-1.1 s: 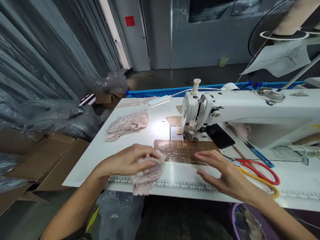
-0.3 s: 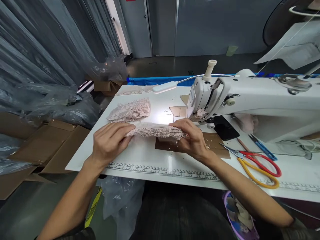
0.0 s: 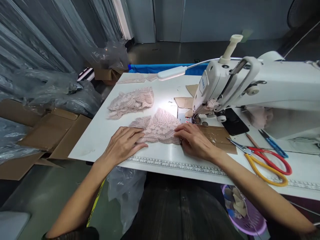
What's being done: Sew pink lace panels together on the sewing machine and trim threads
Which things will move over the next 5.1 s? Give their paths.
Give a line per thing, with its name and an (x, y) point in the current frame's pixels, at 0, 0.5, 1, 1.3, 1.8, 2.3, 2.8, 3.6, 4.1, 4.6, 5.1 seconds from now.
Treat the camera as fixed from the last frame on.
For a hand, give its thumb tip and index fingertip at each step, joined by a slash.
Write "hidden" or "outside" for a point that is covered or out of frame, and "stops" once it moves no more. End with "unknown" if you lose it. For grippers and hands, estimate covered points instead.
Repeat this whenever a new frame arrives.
pink lace bra panel: (158, 128) (152, 126) (151, 128) (151, 127) (152, 127) (152, 126) (152, 127) (152, 126) (151, 127) (128, 186) (140, 131)
left hand: (146, 141)/(146, 135) (158, 141)/(163, 140) (124, 129)/(126, 121) (161, 148)/(165, 136) (158, 147)/(165, 138) (155, 148)/(167, 143) (155, 148)/(167, 143) (155, 148)/(167, 142) (138, 141)/(146, 133) (122, 171)/(131, 159) (124, 125)/(122, 120)
right hand: (183, 137)/(174, 137) (167, 138)/(164, 140) (169, 138)/(169, 144) (173, 135)/(171, 141) (171, 138)/(170, 142) (170, 139)/(170, 140) (174, 131)/(175, 134) (175, 135)/(175, 138) (166, 145)/(159, 132) (169, 171)/(154, 172) (154, 120)/(154, 119)

